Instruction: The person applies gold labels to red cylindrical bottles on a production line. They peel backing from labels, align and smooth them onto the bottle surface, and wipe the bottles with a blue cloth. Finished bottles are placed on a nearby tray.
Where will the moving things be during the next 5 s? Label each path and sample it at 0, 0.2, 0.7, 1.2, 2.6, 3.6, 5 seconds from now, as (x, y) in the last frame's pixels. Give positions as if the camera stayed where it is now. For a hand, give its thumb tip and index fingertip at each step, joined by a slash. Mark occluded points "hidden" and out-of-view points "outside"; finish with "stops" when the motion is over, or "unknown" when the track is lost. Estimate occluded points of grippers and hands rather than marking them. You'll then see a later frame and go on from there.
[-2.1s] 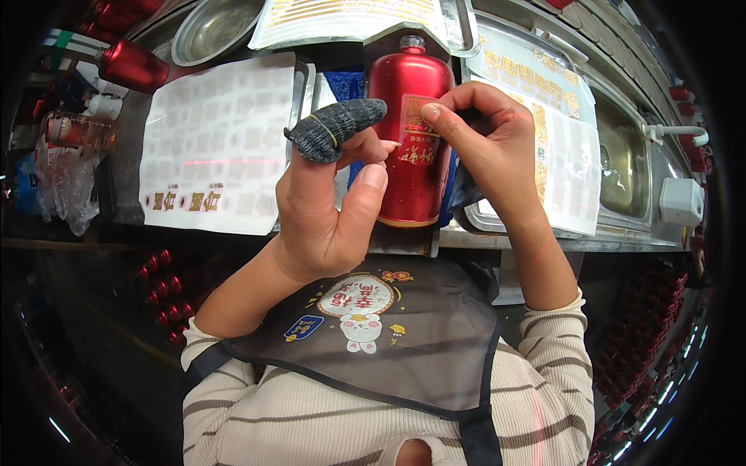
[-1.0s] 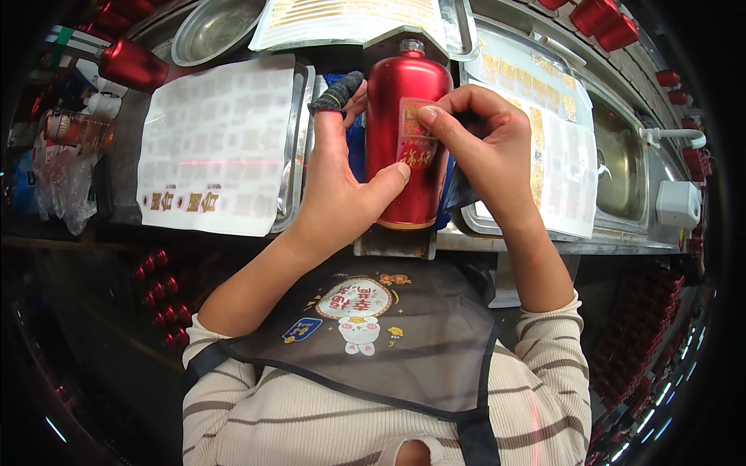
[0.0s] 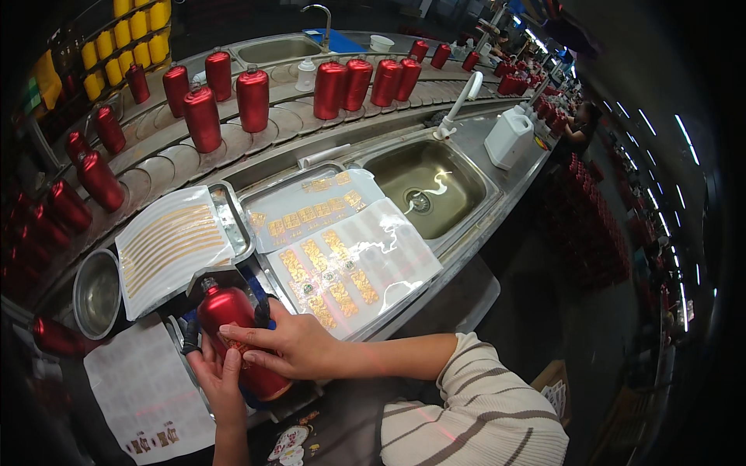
gold label with square seal design: (237, 347) (237, 345) (234, 345) (234, 343) (246, 340) (241, 332) (241, 332)
small dark blue squeegee: hidden hidden hidden hidden (284, 325) (289, 352) hidden
left hand: (230, 350)/(210, 331) (230, 351)/(210, 332) (226, 347)/(210, 331) (226, 347)/(208, 327) (217, 342)/(205, 322) (229, 341)/(213, 329) (231, 343)/(217, 345)
right hand: (251, 357)/(224, 329) (251, 356)/(225, 329) (248, 355)/(220, 324) (245, 351)/(237, 284) (257, 322)/(249, 281) (244, 330)/(246, 279) (251, 332)/(251, 281)

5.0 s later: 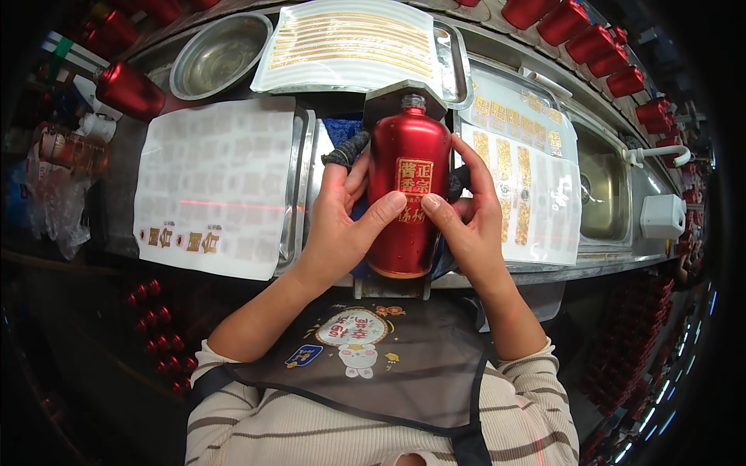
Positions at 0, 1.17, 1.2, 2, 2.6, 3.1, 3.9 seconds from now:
small dark blue squeegee: hidden (457, 252) (457, 252) (462, 255) (420, 162) (426, 212) (430, 279)
left hand: (401, 194)/(370, 181) (386, 173)/(376, 158) (385, 173)/(376, 152) (406, 198)/(371, 178) (408, 213)/(371, 180) (365, 195)/(367, 167) (400, 241)/(410, 211)
right hand: (428, 196)/(455, 141) (455, 184)/(454, 144) (455, 184)/(455, 144) (451, 181)/(462, 142) (428, 159)/(435, 140) (414, 162)/(411, 147) (432, 277)/(441, 268)

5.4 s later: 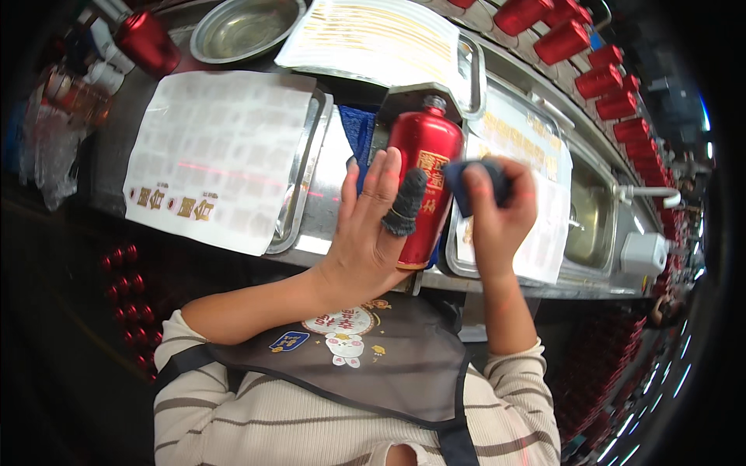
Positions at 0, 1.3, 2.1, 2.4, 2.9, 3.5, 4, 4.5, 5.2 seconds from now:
gold label with two large characters: (194, 209) (194, 209) (197, 202) (198, 160) (203, 107) (182, 71) (243, 50) (281, 43) (422, 186)
small dark blue squeegee: (464, 186) (475, 259) (464, 269) (463, 270) (465, 269) (463, 269) (461, 286) hidden hidden
left hand: (423, 265)/(416, 170) (181, 194)/(158, 177) (190, 170)/(149, 140) (206, 121)/(172, 86) (198, 86)/(192, 67) (184, 61)/(177, 53) (236, 29)/(232, 21) (252, 53)/(252, 29) (434, 135)/(422, 121)
right hand: (470, 179)/(489, 173) (469, 212)/(471, 196) (456, 219)/(461, 202) (456, 216)/(461, 201) (456, 217)/(460, 202) (454, 222)/(459, 204) (453, 234)/(459, 212) (414, 275)/(456, 195) (430, 206)/(450, 167)

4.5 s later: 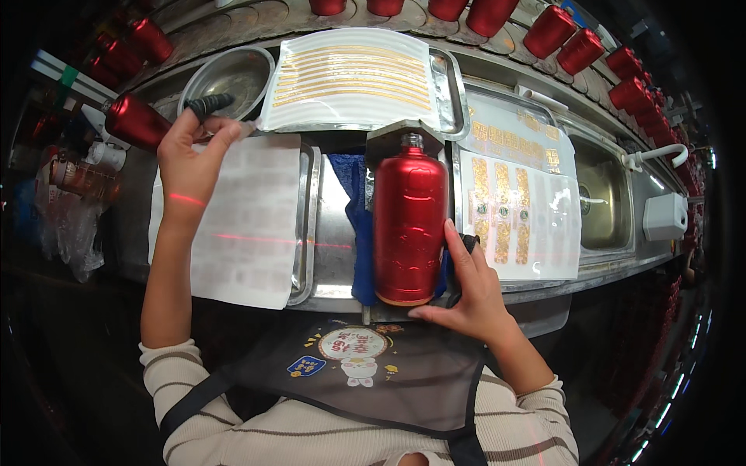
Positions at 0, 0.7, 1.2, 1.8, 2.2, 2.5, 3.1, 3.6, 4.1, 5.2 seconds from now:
gold label with two large characters: (245, 128) (405, 217) (407, 213) (407, 206) (414, 203) (415, 204) (416, 206) stops
small dark blue squeegee: hidden hidden hidden (441, 273) (439, 280) (439, 281) (440, 283) (440, 281) (452, 254) (441, 236)
left hand: (233, 125)/(227, 102) (410, 172)/(396, 161) (408, 168)/(413, 141) (389, 159)/(379, 133) (409, 240)/(375, 195) (411, 238)/(377, 193) (410, 243)/(373, 177) (413, 244)/(374, 176) (405, 200)/(378, 176) (406, 170)/(384, 150)
right hand: (424, 301)/(449, 221) (425, 237)/(442, 191) (423, 238)/(442, 191) (429, 233)/(447, 187) (415, 236)/(419, 178) (413, 236)/(416, 177) (415, 236)/(419, 177) (415, 235)/(418, 177) (437, 197)/(448, 159) (420, 173)/(431, 157)

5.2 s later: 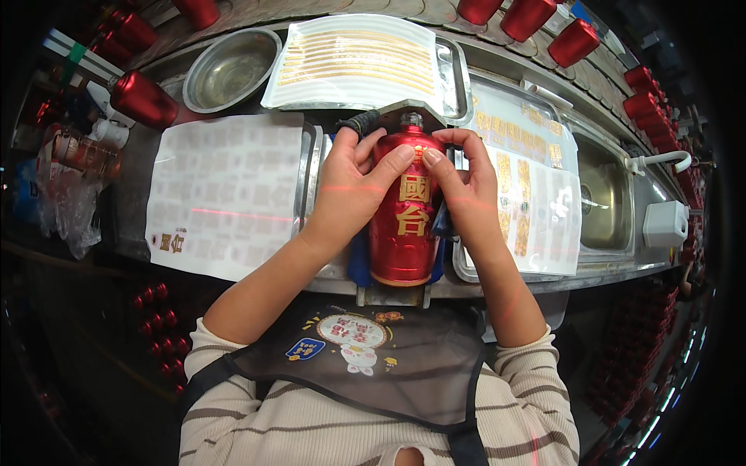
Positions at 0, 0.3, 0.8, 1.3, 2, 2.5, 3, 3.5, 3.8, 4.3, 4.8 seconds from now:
small dark blue squeegee: (442, 220) (449, 213) (448, 216) (449, 236) (443, 237) (449, 261) (450, 266) (444, 270) (442, 270) (442, 269) (444, 258)
left hand: (409, 149)/(388, 131) (415, 136)/(385, 137) (429, 157)/(383, 139) (403, 169)/(384, 143) (414, 178)/(379, 161) (404, 211)/(373, 188) (400, 216)/(369, 193) (401, 216)/(377, 181) (409, 224)/(379, 181) (410, 217)/(376, 195) (416, 194)/(382, 172)
right hand: (423, 155)/(434, 141) (429, 145)/(434, 135) (435, 149)/(435, 133) (431, 178)/(443, 140) (425, 176)/(442, 139) (427, 207)/(452, 150) (431, 209)/(452, 151) (424, 214)/(450, 155) (420, 219)/(448, 155) (424, 214)/(450, 154) (429, 199)/(451, 152)

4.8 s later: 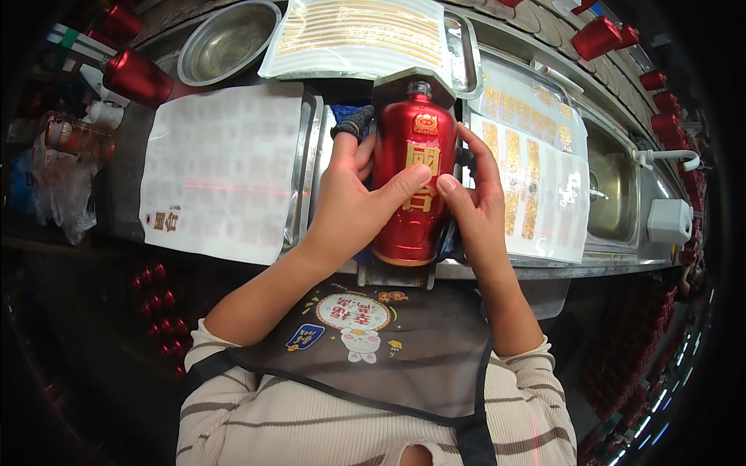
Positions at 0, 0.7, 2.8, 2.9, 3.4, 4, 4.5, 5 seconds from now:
small dark blue squeegee: (451, 238) (448, 214) (457, 194) stops
left hand: (424, 168)/(387, 145) (433, 136)/(385, 120) (420, 119)/(391, 111) (417, 117)/(391, 108) (418, 119)/(387, 113) (419, 121)/(389, 113) (433, 132)/(392, 113) (424, 120)/(384, 115)
right hand: (437, 174)/(460, 126) (443, 149)/(451, 120) (427, 127)/(441, 115) (427, 127)/(441, 114) (425, 128)/(440, 115) (433, 124)/(442, 112) (444, 122)/(440, 113) (436, 125)/(443, 105)

